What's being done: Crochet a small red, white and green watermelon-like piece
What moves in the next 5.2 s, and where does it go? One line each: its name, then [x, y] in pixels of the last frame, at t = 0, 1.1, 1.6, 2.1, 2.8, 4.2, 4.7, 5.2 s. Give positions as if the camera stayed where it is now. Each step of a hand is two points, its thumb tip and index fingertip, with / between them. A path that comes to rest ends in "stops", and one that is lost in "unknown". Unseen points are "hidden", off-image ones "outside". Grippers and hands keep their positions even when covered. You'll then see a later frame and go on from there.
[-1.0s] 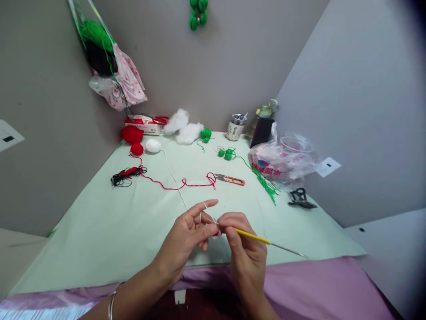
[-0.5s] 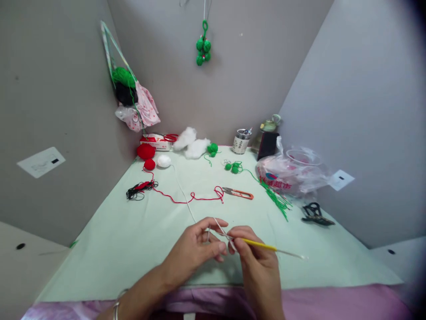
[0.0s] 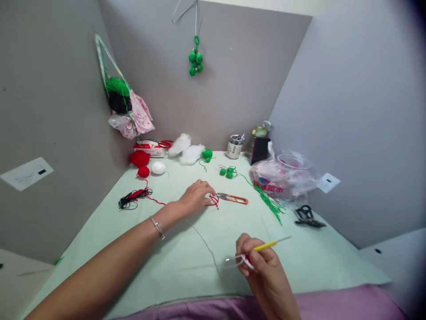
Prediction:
yellow-handled crochet hook: [264, 246] [266, 243] [246, 222] [252, 224] [196, 229] [226, 243] [252, 244] [246, 300]
small red and white crochet piece: [246, 261] [251, 259] [233, 239] [239, 234] [193, 255] [220, 271] [228, 255] [224, 252]
red yarn strand: [213, 201] [213, 190] [212, 206] [189, 206] [172, 196] [176, 223] [173, 215] [174, 222]
white yarn strand: [204, 240] [208, 241] [201, 234] [199, 236] [176, 203] [177, 218] stops
left hand: [214, 199]/[215, 197] [216, 198]/[217, 191] [218, 207]/[219, 209] [176, 193]/[172, 194] [163, 171]/[161, 175] [217, 229]/[224, 232] [216, 227]/[213, 216] [225, 245]/[224, 222]
right hand: [251, 249]/[242, 254] [253, 244]/[245, 252] [233, 224]/[228, 207] [239, 221]/[238, 214] [184, 244]/[182, 240] [214, 255]/[211, 254] [227, 242]/[226, 245] [231, 257]/[223, 248]

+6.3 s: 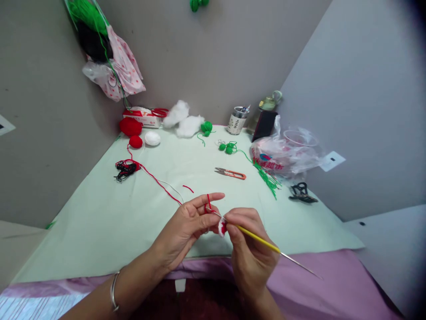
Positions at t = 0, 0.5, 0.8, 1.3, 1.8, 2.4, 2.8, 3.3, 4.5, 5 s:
yellow-handled crochet hook: [260, 240] [248, 270] [263, 248] [272, 223] [262, 218] [233, 206] [241, 213] [231, 254] [255, 227] [259, 227]
small red and white crochet piece: [222, 228] [224, 228] [225, 229] [216, 222] [218, 221] [206, 212] [213, 219] hidden [227, 227] [230, 225]
left hand: [226, 215]/[225, 195] [230, 232]/[226, 195] [229, 224]/[227, 195] [219, 216]/[223, 196] [219, 212]/[224, 198] [213, 197]/[207, 200] [221, 208]/[215, 210] [223, 210]/[221, 195] [230, 219]/[231, 202] [231, 222]/[230, 198]
right hand: [228, 222]/[224, 217] [232, 233]/[226, 224] [231, 224]/[228, 219] [252, 215]/[243, 216] [235, 211]/[230, 210] [222, 211]/[220, 211] [222, 212]/[216, 204] [219, 224]/[213, 214] [228, 218]/[229, 214] [232, 215]/[234, 212]

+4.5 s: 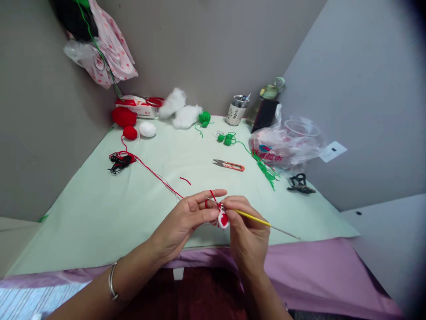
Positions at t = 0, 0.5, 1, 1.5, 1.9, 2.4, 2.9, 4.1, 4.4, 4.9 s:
yellow-handled crochet hook: [253, 218] [257, 218] [262, 207] [270, 209] [276, 230] [273, 243] [276, 222] [274, 246] [278, 223] [279, 234]
small red and white crochet piece: [224, 219] [227, 217] [219, 213] [216, 214] [219, 213] [218, 209] [218, 210] [215, 208] [217, 211] [217, 212]
left hand: [227, 210]/[228, 193] [228, 213]/[227, 190] [221, 208]/[221, 191] [218, 206]/[221, 193] [219, 206]/[221, 194] [221, 203]/[219, 193] [221, 204]/[219, 187] [224, 206]/[220, 190] [221, 206]/[221, 190] [220, 206]/[219, 192]
right hand: [225, 209]/[226, 205] [229, 207]/[231, 204] [242, 202]/[235, 201] [252, 206]/[240, 208] [244, 217]/[233, 217] [236, 221]/[228, 216] [248, 212]/[237, 209] [239, 223]/[229, 218] [250, 214]/[239, 213] [244, 220]/[234, 218]

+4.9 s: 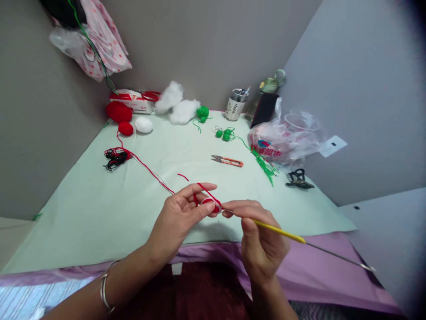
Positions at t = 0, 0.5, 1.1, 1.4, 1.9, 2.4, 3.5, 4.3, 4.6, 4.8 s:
yellow-handled crochet hook: [277, 230] [274, 233] [255, 264] [242, 253] [260, 237] [252, 227] [254, 226] [246, 265] [272, 237] [275, 223]
small red and white crochet piece: [214, 208] [214, 207] [209, 203] [211, 203] [227, 192] [219, 203] [221, 211] [219, 213] [219, 216] [214, 213]
left hand: [218, 202]/[217, 188] [219, 203]/[216, 186] [219, 202]/[213, 185] [221, 203]/[214, 183] [218, 202]/[218, 192] [212, 191]/[215, 184] [217, 205]/[218, 184] [226, 206]/[224, 186] [227, 210]/[218, 182] [222, 210]/[216, 180]
right hand: [242, 217]/[231, 215] [238, 216]/[229, 214] [220, 226]/[214, 215] [217, 219]/[215, 209] [232, 209]/[226, 204] [224, 209]/[214, 208] [226, 209]/[221, 202] [225, 226]/[217, 220] [237, 221]/[230, 213] [249, 213]/[239, 210]

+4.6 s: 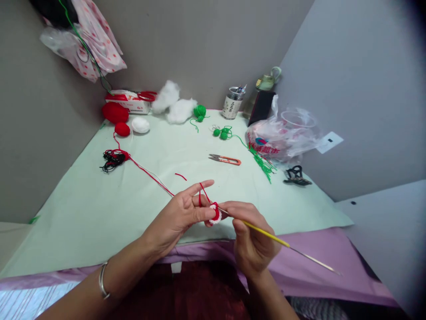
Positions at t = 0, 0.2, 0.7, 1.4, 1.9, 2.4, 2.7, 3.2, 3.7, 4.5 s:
yellow-handled crochet hook: [266, 234] [269, 220] [243, 239] [257, 206] [259, 200] [269, 206] [267, 208] [268, 210] [269, 216] [248, 272]
left hand: [222, 209]/[215, 181] [218, 208]/[213, 179] [220, 205]/[213, 179] [219, 208]/[217, 185] [217, 206]/[218, 190] [217, 205]/[216, 187] [216, 204]/[216, 187] [217, 205]/[215, 185] [218, 206]/[215, 185] [219, 209]/[213, 188]
right hand: [232, 218]/[225, 211] [244, 211]/[235, 208] [219, 214]/[211, 207] [233, 202]/[225, 201] [240, 198]/[230, 201] [248, 199]/[238, 199] [244, 202]/[233, 204] [244, 203]/[234, 205] [241, 207]/[231, 209] [218, 231]/[217, 223]

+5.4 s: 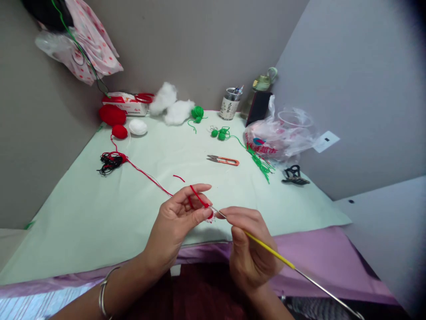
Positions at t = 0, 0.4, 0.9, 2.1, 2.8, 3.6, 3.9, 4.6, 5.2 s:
yellow-handled crochet hook: [269, 249] [244, 283] [265, 239] [244, 223] [259, 238] [256, 238] [257, 238] [257, 241] [255, 229]
left hand: [214, 206]/[209, 188] [208, 207]/[207, 201] [219, 209]/[211, 186] [192, 182]/[188, 168] [209, 200]/[204, 182] [211, 199]/[207, 192] [211, 201]/[206, 196] [208, 202]/[205, 199] [216, 206]/[212, 194]
right hand: [231, 227]/[224, 219] [217, 232]/[209, 224] [231, 216]/[225, 210] [218, 204]/[222, 207] [239, 220]/[220, 213] [231, 218]/[214, 215] [233, 219]/[216, 216] [227, 218]/[215, 218] [232, 210]/[218, 216]

